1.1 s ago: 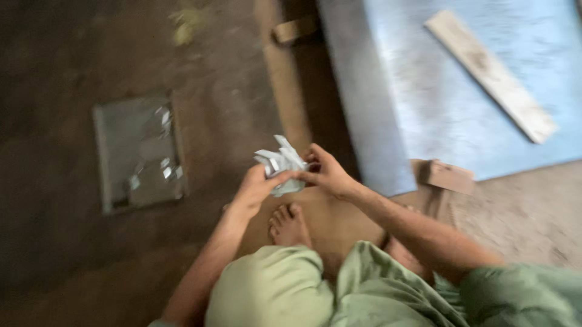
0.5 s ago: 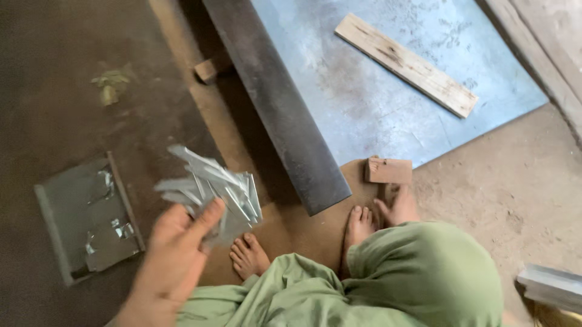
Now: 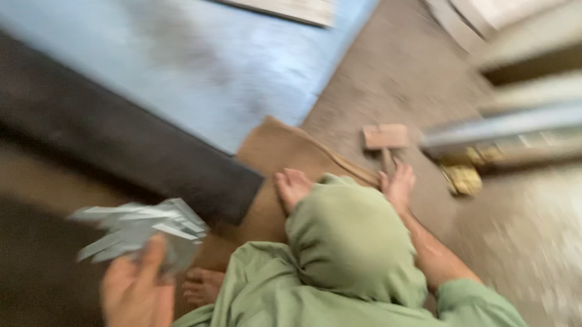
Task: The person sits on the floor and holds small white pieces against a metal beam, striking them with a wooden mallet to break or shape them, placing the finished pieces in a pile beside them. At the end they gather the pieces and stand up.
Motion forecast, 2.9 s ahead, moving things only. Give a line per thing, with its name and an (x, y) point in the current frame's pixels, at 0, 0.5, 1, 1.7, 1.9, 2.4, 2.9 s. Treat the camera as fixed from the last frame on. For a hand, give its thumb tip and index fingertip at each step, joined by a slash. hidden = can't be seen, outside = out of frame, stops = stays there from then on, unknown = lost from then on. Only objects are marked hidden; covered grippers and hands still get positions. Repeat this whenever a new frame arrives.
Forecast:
bunch of small white metal pieces: (150, 232) (166, 215) (196, 221) (239, 235) (188, 250) outside hidden
light wooden plank: (282, 9) (282, 9) (205, 3) (235, 60) stops
left hand: (151, 243)/(153, 240) (169, 229)/(168, 219) (197, 225)/(196, 218) (248, 242)/(243, 226) (203, 253)/(203, 236) outside unknown
right hand: (377, 170)/(395, 151) (286, 78)/(280, 50) (240, 43)/outside (314, 85)/(309, 74) (390, 172)/(366, 169) outside/(52, 265) outside

